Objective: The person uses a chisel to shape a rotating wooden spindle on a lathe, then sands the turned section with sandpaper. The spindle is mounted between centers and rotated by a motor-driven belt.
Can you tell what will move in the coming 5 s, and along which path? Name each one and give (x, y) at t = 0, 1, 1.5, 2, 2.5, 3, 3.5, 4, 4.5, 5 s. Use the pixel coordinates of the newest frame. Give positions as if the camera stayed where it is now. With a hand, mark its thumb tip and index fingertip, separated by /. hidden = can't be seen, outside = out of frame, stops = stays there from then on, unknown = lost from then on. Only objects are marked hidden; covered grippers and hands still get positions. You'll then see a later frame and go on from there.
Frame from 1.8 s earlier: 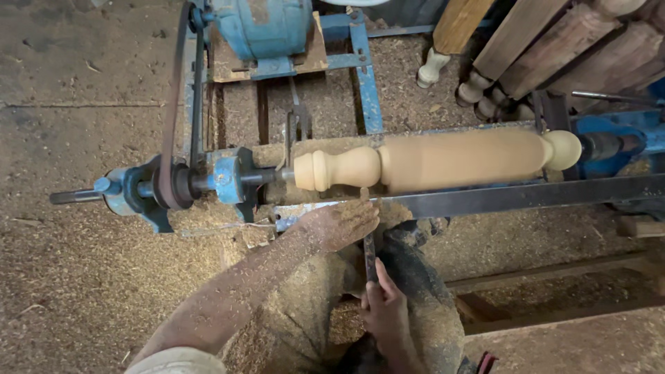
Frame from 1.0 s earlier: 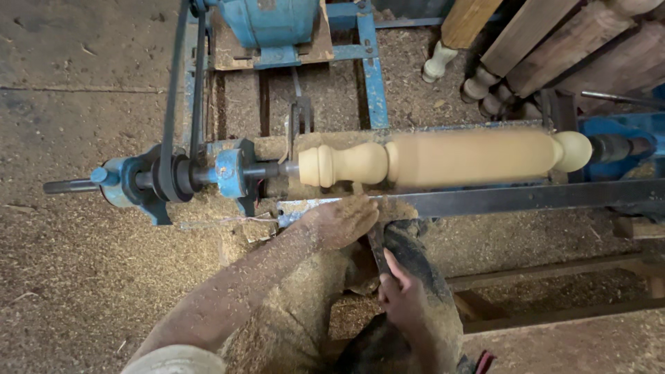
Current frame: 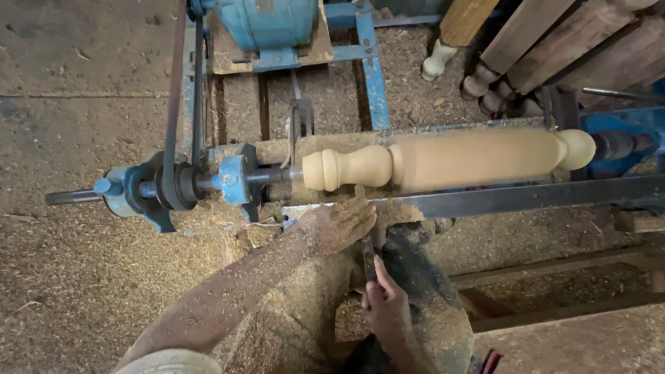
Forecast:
long dark steel turning chisel: (369, 257) (359, 262) (366, 259) (374, 257) (382, 252) (396, 254) (332, 266) (332, 266) (337, 266) (342, 264)
left hand: (347, 232)/(372, 215) (345, 231)/(369, 216) (345, 231)/(369, 215) (344, 232)/(369, 215) (350, 230)/(370, 212) (353, 235)/(369, 211) (311, 234)/(337, 217) (316, 230)/(336, 211) stops
right hand: (369, 285)/(376, 259) (351, 290)/(360, 265) (365, 286)/(372, 259) (378, 284)/(379, 255) (390, 275)/(389, 248) (404, 264)/(397, 239) (331, 291)/(339, 266) (330, 286)/(342, 261) (335, 288)/(344, 263) (339, 281)/(345, 256)

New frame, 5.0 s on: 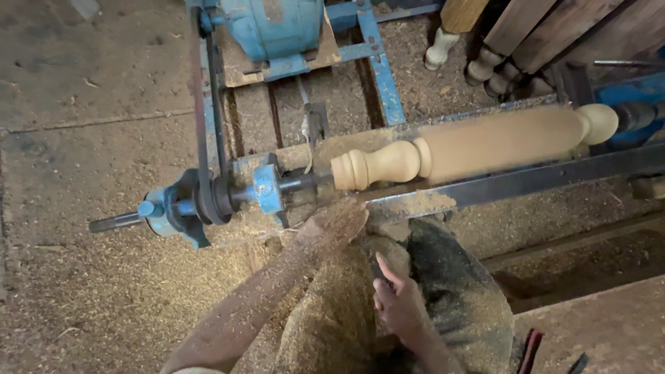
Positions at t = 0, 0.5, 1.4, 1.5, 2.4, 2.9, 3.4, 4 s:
long dark steel turning chisel: (374, 264) (362, 263) (370, 264) (370, 261) (379, 259) (378, 261) (357, 262) (365, 261)
left hand: (345, 230)/(362, 211) (353, 225)/(366, 209) (348, 232)/(364, 209) (346, 227)/(361, 206) (334, 212)/(350, 200) (348, 232)/(355, 212) (341, 231)/(359, 214) (341, 230)/(357, 212)
right hand: (374, 282)/(375, 256) (364, 288)/(369, 261) (368, 283)/(373, 256) (370, 283)/(374, 256) (379, 278)/(379, 249) (383, 278)/(378, 249) (356, 288)/(362, 262) (365, 283)/(370, 256)

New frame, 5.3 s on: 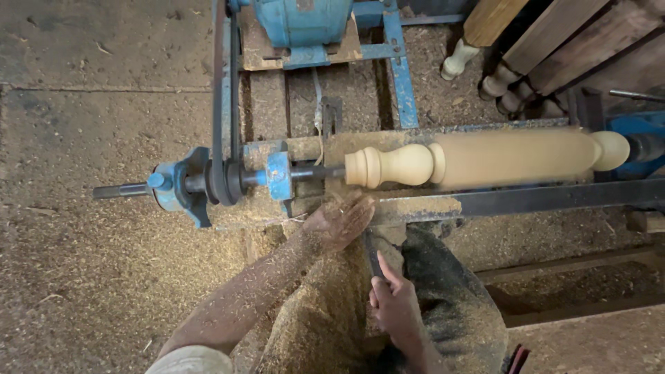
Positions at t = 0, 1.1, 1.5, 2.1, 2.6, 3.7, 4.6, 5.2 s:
long dark steel turning chisel: (373, 257) (379, 258) (410, 267) (392, 247) (489, 345) (356, 250) (479, 282) (503, 343)
left hand: (356, 218)/(364, 203) (348, 219)/(359, 205) (243, 338)/(255, 310) outside (192, 317)/(193, 310) (340, 224)/(356, 209) (334, 218)/(324, 182) (404, 327)/(406, 303)
right hand: (373, 282)/(378, 255) (382, 275)/(379, 247) (413, 304)/(422, 283) (394, 284)/(403, 258) (477, 372)/(493, 348) (358, 278)/(362, 250) (473, 312)/(481, 295) outside

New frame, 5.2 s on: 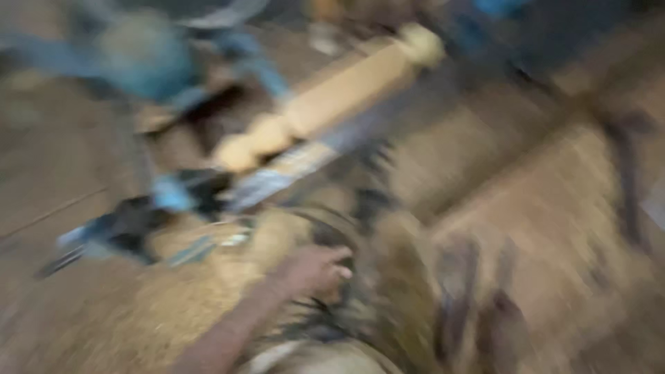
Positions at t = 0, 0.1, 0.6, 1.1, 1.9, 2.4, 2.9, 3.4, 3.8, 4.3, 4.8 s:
long dark steel turning chisel: (459, 249) (470, 257) stops
flat shiny steel skew chisel: hidden hidden (424, 223) (293, 206) (290, 202) (292, 202) (304, 200) (302, 193) (290, 205) (269, 224) (252, 236)
left hand: (339, 272)/(340, 252) (312, 261)/(311, 244) (291, 223)/(280, 204) (266, 212)/(272, 185) (261, 209)/(267, 180) (269, 219)/(270, 182) (273, 215)/(283, 186) (276, 211)/(285, 183) (270, 210)/(274, 186) (259, 205)/(259, 190) (251, 203)/(251, 189)
right hand: (479, 292)/(482, 288) (460, 278)/(461, 275) (371, 253)/(369, 254) (305, 220)/(304, 210) (299, 212)/(302, 200) (301, 212)/(300, 203) (311, 202)/(311, 208) (308, 195)/(306, 192) (300, 212)/(302, 205) (272, 230)/(274, 224) (253, 237)/(256, 233)

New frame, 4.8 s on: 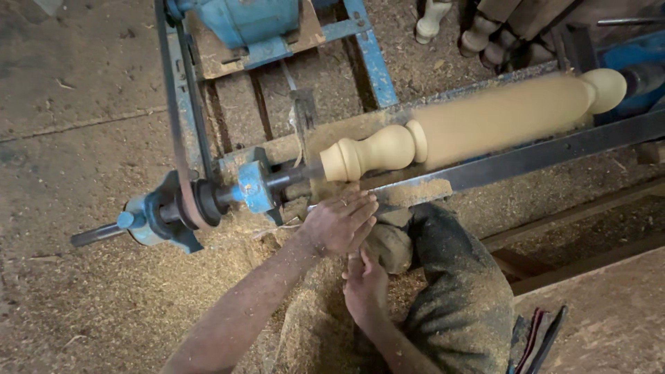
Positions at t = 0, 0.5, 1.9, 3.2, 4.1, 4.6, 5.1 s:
flat shiny steel skew chisel: (355, 255) (346, 258) (342, 257) (329, 263) (369, 242) (388, 233) (403, 224)
left hand: (371, 223)/(373, 205) (369, 220)/(370, 209) (361, 219)/(366, 203) (348, 225)/(359, 209) (360, 219)/(365, 199) (367, 231)/(374, 200) (365, 236)/(378, 201)
right hand: (352, 254)/(348, 244) (336, 261)/(337, 243) (337, 260)/(334, 252) (333, 248)/(328, 249) (366, 246)/(366, 252) (388, 241)/(389, 250) (401, 233)/(402, 232)

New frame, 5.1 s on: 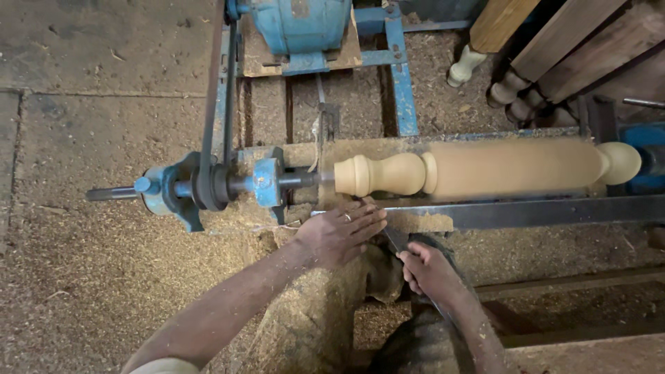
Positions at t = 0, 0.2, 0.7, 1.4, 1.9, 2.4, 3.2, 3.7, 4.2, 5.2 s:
long dark steel turning chisel: outside outside outside outside outside outside hidden hidden (354, 271) (357, 271)
flat shiny steel skew chisel: (403, 248) (393, 261) (410, 254) (405, 248) (393, 256) (372, 267) outside hidden hidden hidden
left hand: (365, 252)/(383, 221) (364, 253)/(386, 228) (371, 258)/(392, 227) (377, 253)/(393, 219) (379, 249)/(385, 222) (371, 238)/(388, 221) (365, 251)/(380, 231) (320, 272)/(331, 241) (340, 239)/(364, 226) (346, 241)/(364, 222)
right hand: (399, 258)/(401, 257) (384, 269)/(378, 271) (409, 258)/(403, 242) (405, 252)/(399, 234) (386, 265)/(388, 249) (361, 272)/(373, 255) outside unknown

